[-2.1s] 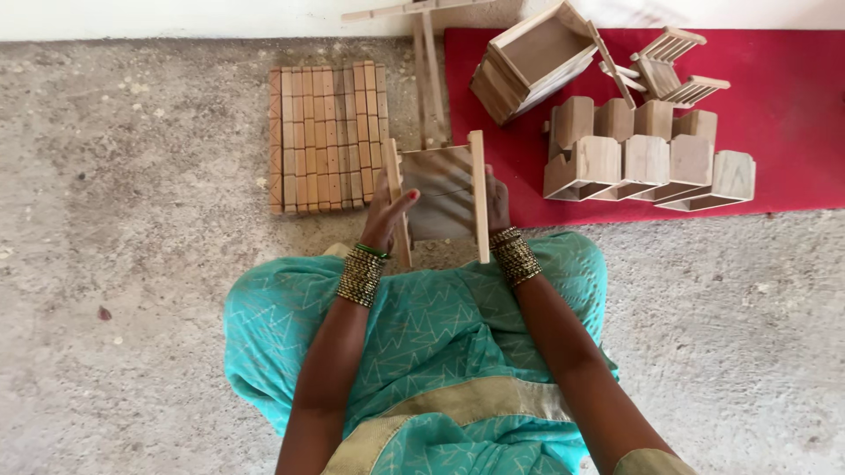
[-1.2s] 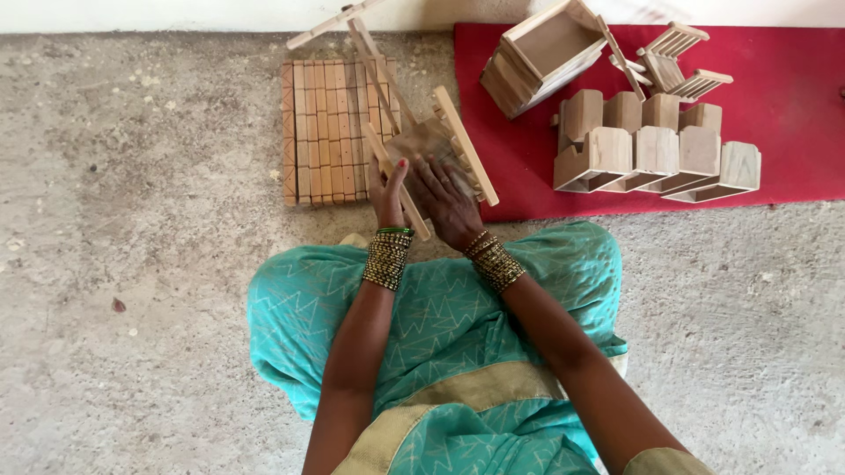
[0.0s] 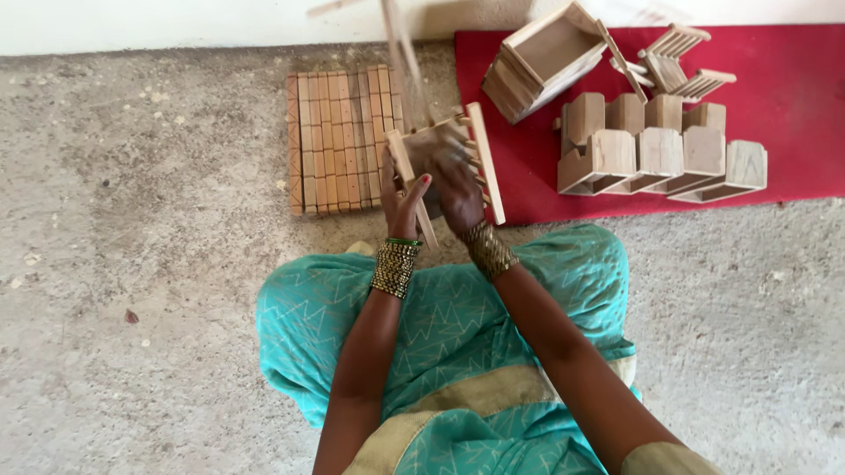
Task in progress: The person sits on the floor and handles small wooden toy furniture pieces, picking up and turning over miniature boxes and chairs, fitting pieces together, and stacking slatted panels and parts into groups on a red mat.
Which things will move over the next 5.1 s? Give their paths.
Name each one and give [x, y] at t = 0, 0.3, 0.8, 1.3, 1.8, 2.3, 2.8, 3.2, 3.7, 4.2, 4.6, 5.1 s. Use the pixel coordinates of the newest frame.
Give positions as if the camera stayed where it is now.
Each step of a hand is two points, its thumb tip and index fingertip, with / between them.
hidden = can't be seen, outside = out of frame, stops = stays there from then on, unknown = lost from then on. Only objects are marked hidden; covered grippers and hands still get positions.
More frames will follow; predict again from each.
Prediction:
wooden toy bullock cart: [425, 136] [443, 139] [446, 139] [456, 138] [439, 137] [470, 143] [472, 137] [421, 165] [419, 161] [456, 134] [452, 109] [450, 105]
left hand: [428, 176]/[386, 147] [449, 191]/[400, 144] [449, 191]/[398, 146] [457, 197]/[408, 141] [438, 194]/[391, 141] [454, 203]/[422, 146] [427, 162]/[365, 139] [399, 176]/[414, 157] [431, 200]/[429, 166] [459, 215]/[453, 160] [451, 208]/[457, 156] [424, 210]/[440, 156]
right hand: [431, 175]/[428, 160] [480, 110]/[452, 76] [442, 99]/[439, 93] [493, 0]/[488, 10] [433, 123]/[437, 124] outside [556, 61]/[565, 65] [401, 230]/[406, 219] [439, 213]/[441, 212] [453, 157]/[452, 111] [523, 141]/[494, 126] [477, 152]/[516, 121]

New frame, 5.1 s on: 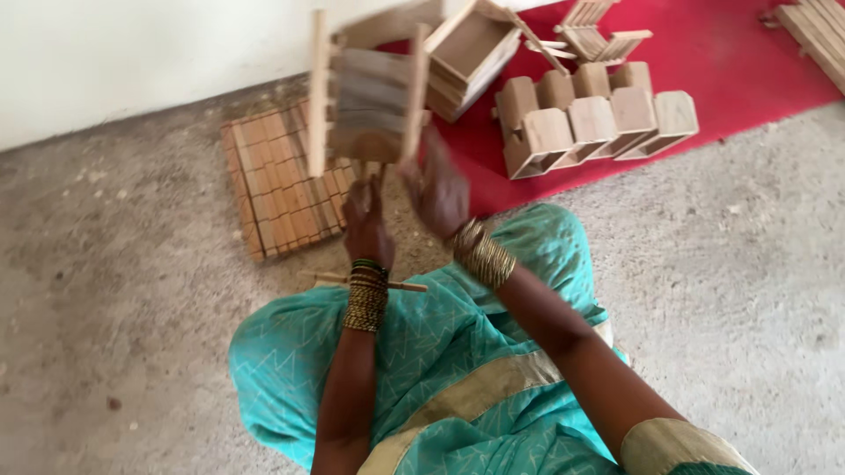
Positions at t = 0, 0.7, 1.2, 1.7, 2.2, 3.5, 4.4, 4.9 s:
wooden toy bullock cart: [370, 125] [389, 72] [622, 10] outside [613, 8] [638, 11] [646, 11] [646, 11]
segmented wooden stick: [341, 172] [341, 172] [341, 172] [341, 172] [341, 172] [341, 172] [342, 145] [341, 139]
left hand: [373, 231]/[373, 176] [416, 205]/[388, 165] [388, 196]/[367, 160] [387, 181]/[379, 147] [393, 184]/[386, 145] [364, 207]/[360, 189] [381, 177]/[370, 165] [365, 172]/[363, 168]
right hand: [401, 168]/[430, 129] [396, 248]/[393, 228] [569, 26]/[588, 43] outside [545, 19]/[566, 25] [590, 6]/[590, 19] [430, 149]/[435, 152] [422, 149]/[426, 152]

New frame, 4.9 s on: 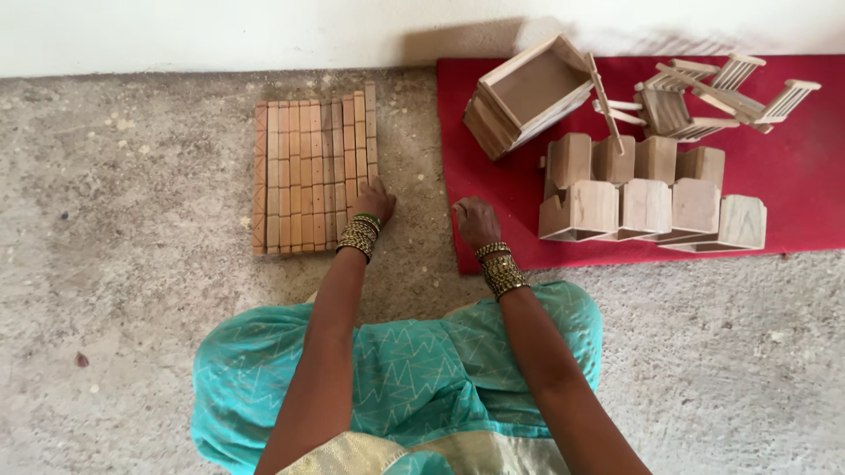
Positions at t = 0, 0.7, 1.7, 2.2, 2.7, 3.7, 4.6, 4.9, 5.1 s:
segmented wooden stick: [372, 152] [390, 121] [415, 171] [422, 212] [407, 208] [466, 180] [473, 188] stops
segmented wooden stick: [362, 164] [362, 164] [362, 164] [362, 164] [362, 164] [362, 164] [361, 149] [361, 165] [399, 191]
left hand: [384, 202]/[384, 196] [428, 174]/[427, 155] [411, 179]/[420, 147] [428, 183]/[437, 170] [428, 190]/[401, 164] [363, 231]/[364, 213] [366, 203]/[366, 188] [364, 145]/[358, 136] [391, 169]/[379, 166]
right hand: [450, 198]/[453, 200] [452, 186]/[453, 188] [438, 147]/[404, 150] [397, 220]/[408, 197] [388, 236]/[407, 229] [469, 204]/[486, 203] [457, 199]/[464, 204] [450, 202]/[453, 208] [443, 196]/[430, 203]

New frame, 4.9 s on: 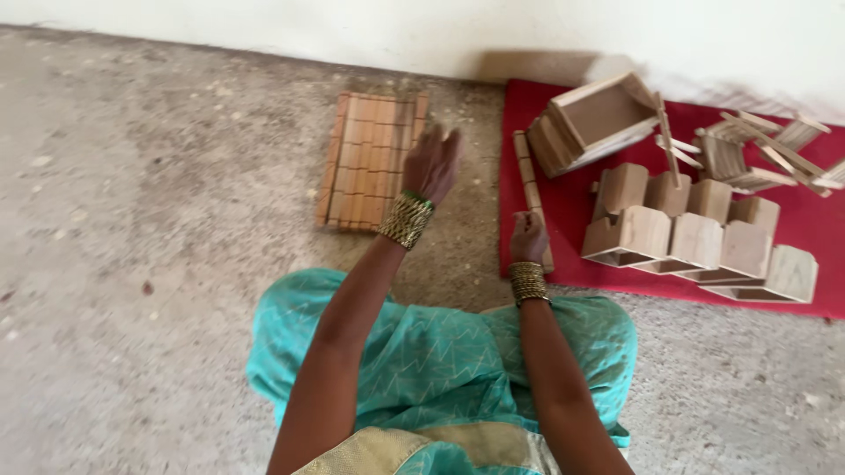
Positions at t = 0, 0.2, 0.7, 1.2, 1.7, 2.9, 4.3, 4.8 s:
segmented wooden stick: [436, 156] [466, 187] [465, 190] [395, 163] [520, 179] [515, 193] [517, 189] [521, 188]
left hand: [458, 130]/[456, 121] [482, 153]/[474, 147] [478, 168]/[467, 150] [356, 110]/[364, 109] [422, 228]/[414, 203] [427, 216]/[410, 172] [429, 218]/[412, 201] [438, 220]/[411, 211]
right hand: [518, 198]/[518, 205] [517, 189]/[501, 194] [481, 166]/[442, 163] [431, 234]/[454, 215] [514, 225]/[535, 238] [513, 228]/[530, 253] [522, 222]/[531, 244] [522, 220]/[531, 244]

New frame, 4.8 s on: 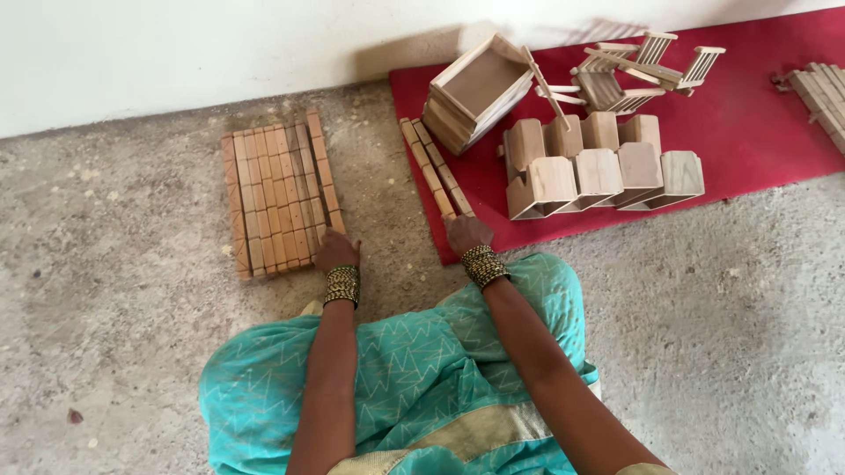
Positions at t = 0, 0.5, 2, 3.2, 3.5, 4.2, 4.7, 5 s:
segmented wooden stick: [326, 179] [327, 172] [307, 214] [426, 181] stops
darker segmented wooden stick: [312, 193] [312, 193] [312, 193] [312, 193] [313, 185] [328, 182] [358, 196] [368, 218]
left hand: [359, 236]/[329, 236] [335, 202]/[315, 193] [225, 200]/[235, 182] [338, 219]/[311, 227] [342, 218]/[322, 222] [359, 231]/[329, 212] [324, 183]/[311, 170] [357, 198]/[345, 181]
right hand: [438, 209]/[455, 228] [443, 207]/[450, 218] [374, 242]/[392, 225] [462, 188]/[473, 190] [465, 188]/[472, 191] [466, 188]/[473, 191] [436, 194]/[438, 194] [364, 228]/[351, 189]

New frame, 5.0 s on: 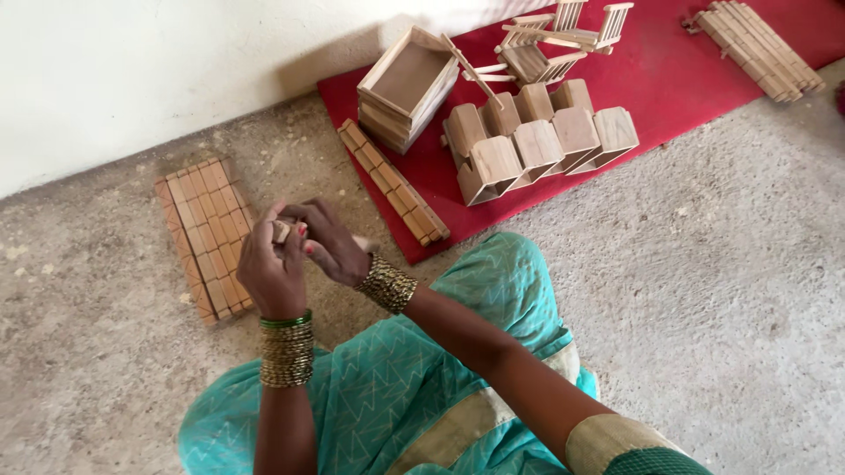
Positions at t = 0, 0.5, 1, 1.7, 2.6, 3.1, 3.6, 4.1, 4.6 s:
darker segmented wooden stick: [317, 237] [288, 248] [343, 168] [400, 177] [384, 177] [391, 177] stops
segmented wooden stick: [238, 214] [238, 214] [238, 214] [238, 214] [244, 228] [259, 222] [252, 215] [328, 255] [277, 256]
left hand: [296, 222]/[280, 207] [237, 231]/[213, 220] [256, 229]/[216, 229] [289, 268]/[257, 263] [283, 271]/[250, 270] [294, 251]/[270, 259] [266, 224]/[233, 216] [297, 224]/[298, 215] [264, 230]/[243, 230]
right hand: [308, 251]/[288, 214] [333, 262]/[338, 247] [396, 215]/[393, 207] [403, 198]/[423, 197] [407, 191]/[422, 190] [415, 174]/[427, 169] [417, 176]/[416, 173] [329, 221]/[304, 213] [319, 295]/[327, 289]

